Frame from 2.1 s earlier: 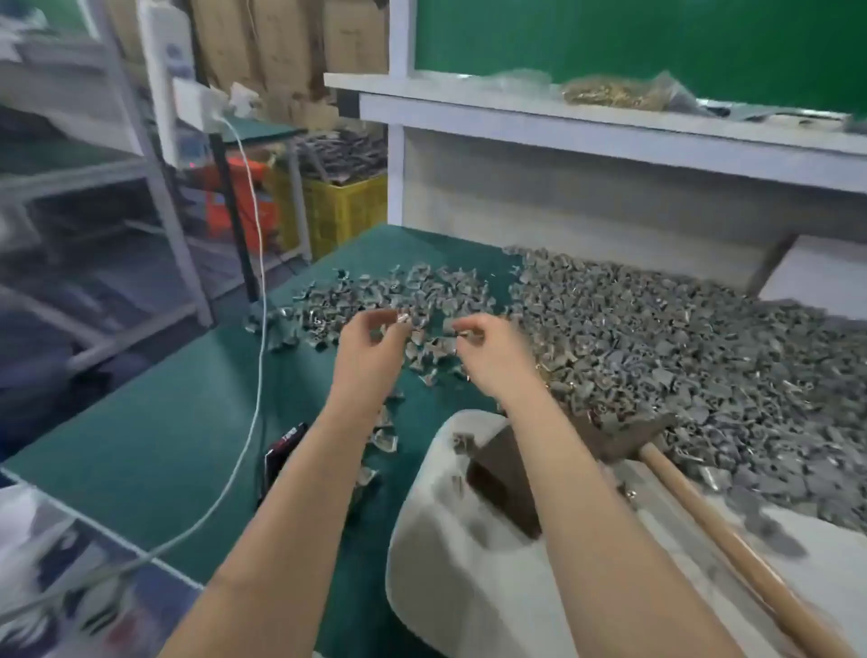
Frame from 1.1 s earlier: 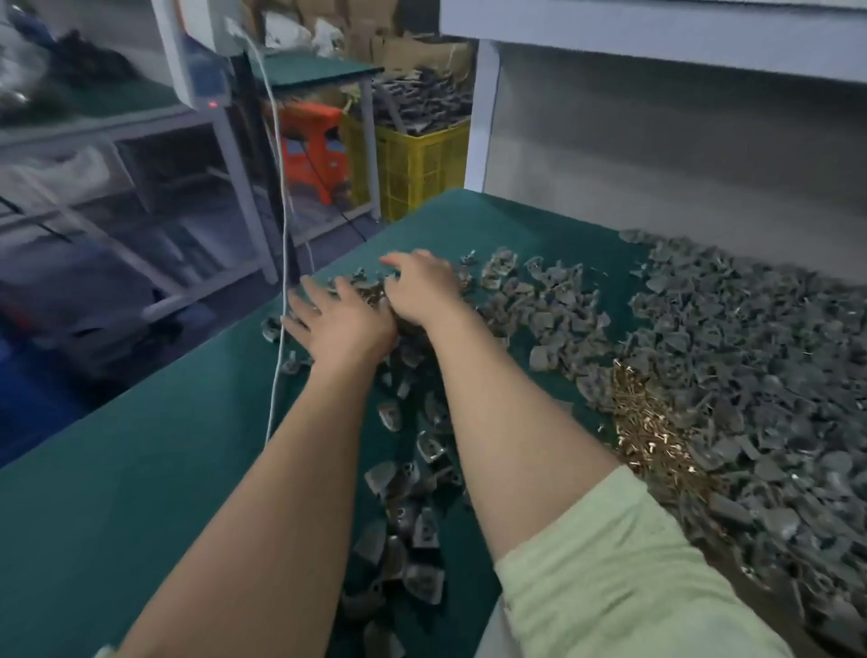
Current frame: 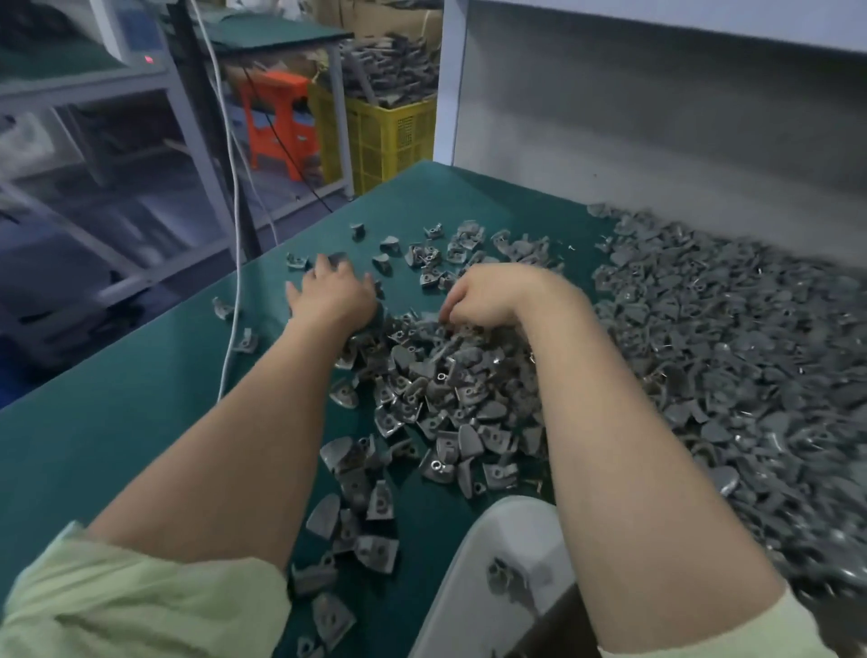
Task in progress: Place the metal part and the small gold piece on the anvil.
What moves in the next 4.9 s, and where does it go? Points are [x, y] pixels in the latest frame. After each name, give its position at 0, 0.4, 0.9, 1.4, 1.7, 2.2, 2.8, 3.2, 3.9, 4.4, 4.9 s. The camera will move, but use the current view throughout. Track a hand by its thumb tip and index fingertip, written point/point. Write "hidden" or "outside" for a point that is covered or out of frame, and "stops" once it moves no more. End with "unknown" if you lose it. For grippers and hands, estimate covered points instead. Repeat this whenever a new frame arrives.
small grey metal part: hidden hidden hidden hidden hidden hidden [588, 439] [725, 575] [666, 515] [564, 402] [586, 418]
white cable: [238, 265] [238, 265] [234, 232] [272, 220] [239, 216] [224, 364] stops
bunch of grey metal parts: [440, 364] [430, 382] [430, 484] stops
left hand: [366, 269]/[346, 263] [341, 268]/[329, 253] [287, 258]/[248, 262] [254, 248]/[232, 231] [184, 196]/[161, 174] [418, 321]/[396, 334] [581, 424]/[597, 399] [702, 579]/[749, 529] [654, 514]/[666, 508] [558, 400]/[567, 399] [574, 412]/[583, 410]
right hand: [462, 308]/[445, 315] [436, 335]/[446, 313] [332, 280]/[322, 280] [286, 288]/[277, 290] [245, 312]/[238, 307] [438, 364]/[433, 353] [628, 470]/[628, 460] [745, 581]/[768, 611] [696, 500]/[697, 486] [611, 430]/[603, 423] [622, 436]/[636, 382]

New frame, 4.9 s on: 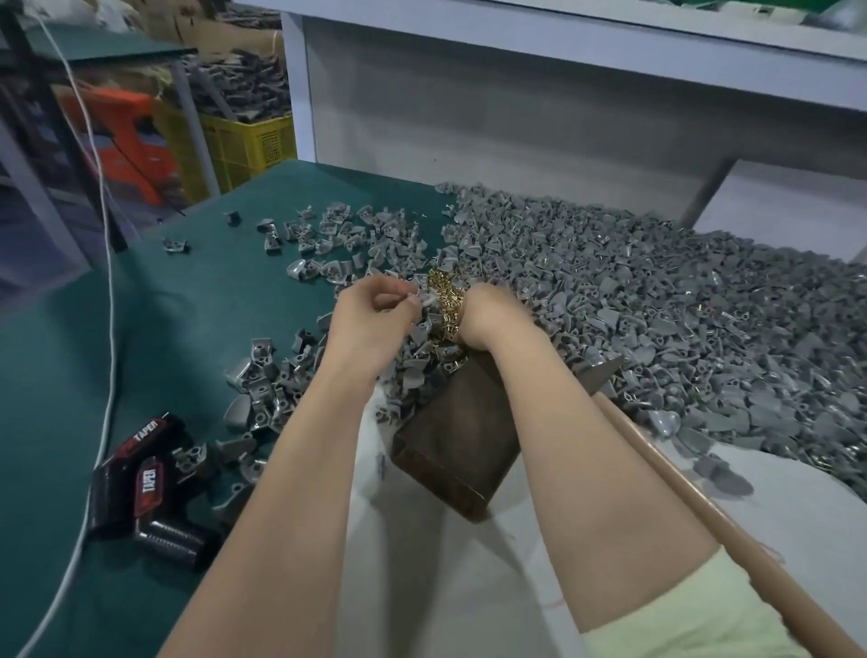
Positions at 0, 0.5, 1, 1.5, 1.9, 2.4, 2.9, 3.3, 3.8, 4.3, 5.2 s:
small grey metal part: [424, 297] [458, 341] [463, 338] [497, 357] [502, 365] [510, 375] [518, 386] [521, 385] [514, 385] stops
left hand: [416, 296]/[421, 291] [445, 336]/[450, 332] [451, 331]/[456, 331] [482, 349]/[479, 348] [553, 349]/[552, 347] [525, 358]/[530, 357] [512, 385]/[509, 384] [515, 389]/[514, 386] [516, 387]/[515, 384] [508, 380]/[507, 384] [514, 380]/[506, 380]
right hand: [468, 328]/[474, 293] [475, 334]/[477, 301] [463, 318]/[469, 313] [547, 354]/[519, 357] [591, 384]/[574, 376] [614, 431]/[600, 440] [639, 331]/[624, 338] [547, 354]/[546, 355] [525, 372]/[519, 372] [524, 370]/[517, 365] [529, 364]/[521, 358]

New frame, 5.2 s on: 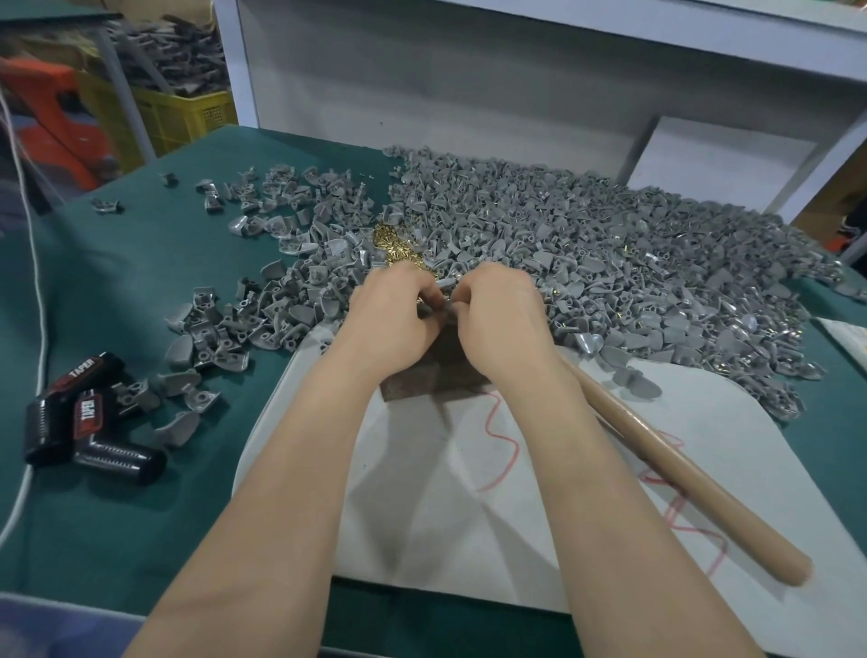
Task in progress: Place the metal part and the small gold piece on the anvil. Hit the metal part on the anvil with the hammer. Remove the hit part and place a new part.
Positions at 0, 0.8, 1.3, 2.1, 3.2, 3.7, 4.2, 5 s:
wooden-handled hammer: [630, 429] [630, 429] [575, 282] [525, 294] [554, 317] [570, 351] [586, 387] [586, 387]
small grey metal part: hidden hidden hidden hidden hidden hidden [349, 251] [321, 223]
left hand: [449, 307]/[443, 309] [444, 309]/[443, 314] [445, 310]/[440, 313] [440, 311]/[441, 316] [450, 298]/[448, 300] [351, 296]/[338, 274] [340, 241]/[349, 235] [315, 220]/[317, 214]
right hand: [463, 292]/[457, 289] [539, 293]/[530, 294] [551, 283]/[559, 283] [495, 268]/[506, 306] [547, 295]/[550, 305] [498, 247]/[505, 199] [426, 285]/[417, 267] [414, 259]/[412, 259]

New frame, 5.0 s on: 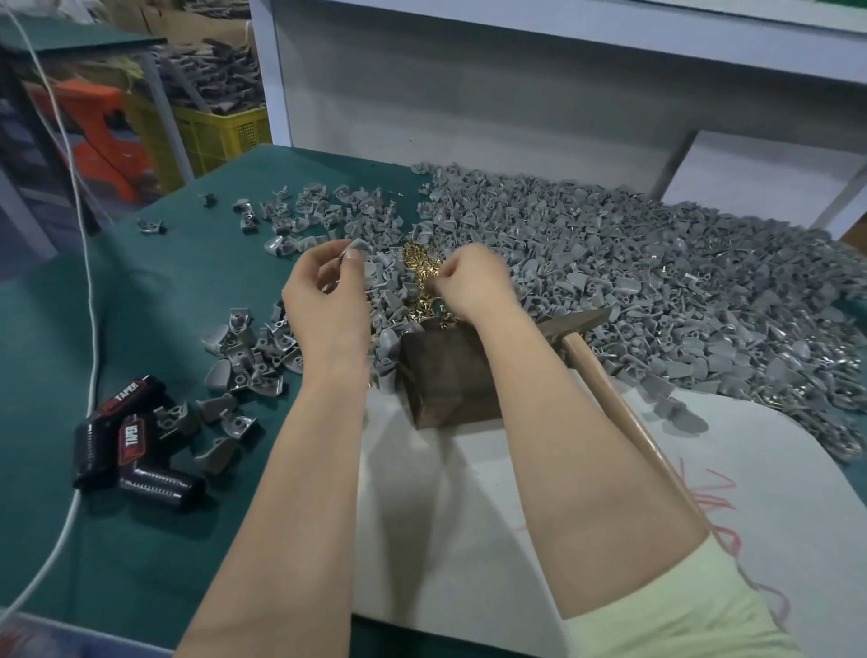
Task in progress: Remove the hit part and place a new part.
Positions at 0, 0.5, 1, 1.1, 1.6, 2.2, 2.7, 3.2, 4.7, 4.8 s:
small grey metal part: [358, 250] [378, 258] [348, 248] [340, 242] [332, 249] [350, 250] [477, 322] [489, 337] [479, 336] [479, 337]
left hand: [351, 247]/[353, 240] [378, 257]/[377, 250] [336, 250]/[337, 237] [326, 249]/[324, 243] [331, 258]/[317, 248] [340, 255]/[341, 248] [468, 318]/[472, 320] [484, 336]/[484, 334] stops
right hand: [445, 281]/[443, 280] [458, 311]/[451, 299] [440, 269]/[421, 279] [432, 275]/[427, 295] [415, 291]/[412, 301] [405, 301]/[412, 296] [549, 271]/[534, 261] [522, 308]/[511, 303] [487, 323]/[484, 331] [483, 322]/[480, 330]

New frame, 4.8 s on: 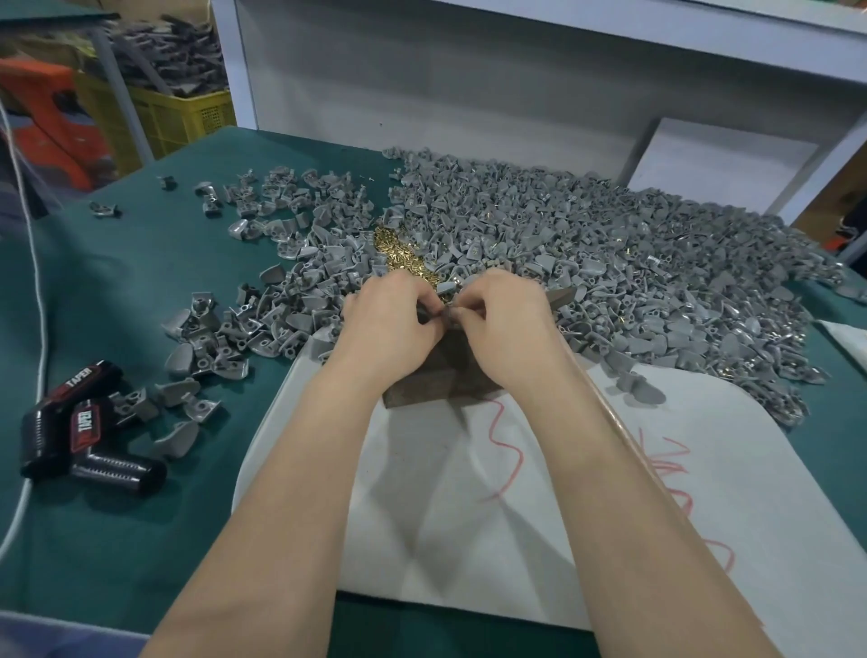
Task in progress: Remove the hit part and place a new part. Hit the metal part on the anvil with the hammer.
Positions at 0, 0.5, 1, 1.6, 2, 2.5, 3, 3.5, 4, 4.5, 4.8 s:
wooden-handled hammer: [610, 414] [610, 414] [610, 414] [610, 414] [610, 414] [610, 414] [610, 414] [610, 414] [610, 414] [610, 414] [566, 343]
right hand: [452, 302]/[449, 310] [456, 305]/[448, 308] [463, 302]/[457, 304] [459, 304]/[455, 309] [460, 301]/[455, 299] [469, 299]/[457, 295] [454, 305]/[446, 309] [458, 306]/[453, 311] [458, 302]/[452, 309] [491, 291]/[485, 285] [539, 349]/[560, 367]

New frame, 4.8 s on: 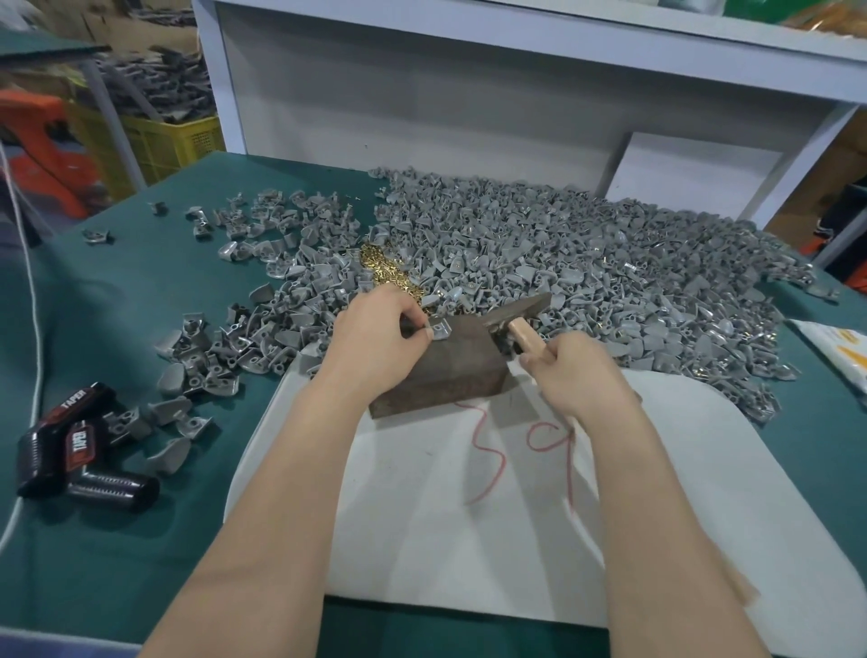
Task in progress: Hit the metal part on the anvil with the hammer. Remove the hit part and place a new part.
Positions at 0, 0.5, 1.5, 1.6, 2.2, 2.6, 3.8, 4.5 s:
wooden-handled hammer: [536, 349] [555, 320] [580, 404] stops
small grey metal part: hidden hidden [345, 267] [349, 265] [425, 271] [454, 299] [438, 331] [439, 333]
left hand: [429, 323]/[427, 330] [430, 323]/[428, 330] [343, 270]/[340, 273] [345, 270]/[342, 272] [424, 273]/[420, 272] [450, 296]/[448, 295] [437, 331]/[437, 335] [437, 328]/[433, 334]
right hand: [520, 356]/[541, 373] [537, 326]/[540, 327] [400, 305]/[395, 302] [397, 306]/[399, 298] [445, 274]/[445, 286] [454, 303]/[459, 307] [442, 319]/[441, 322] [446, 320]/[443, 324]

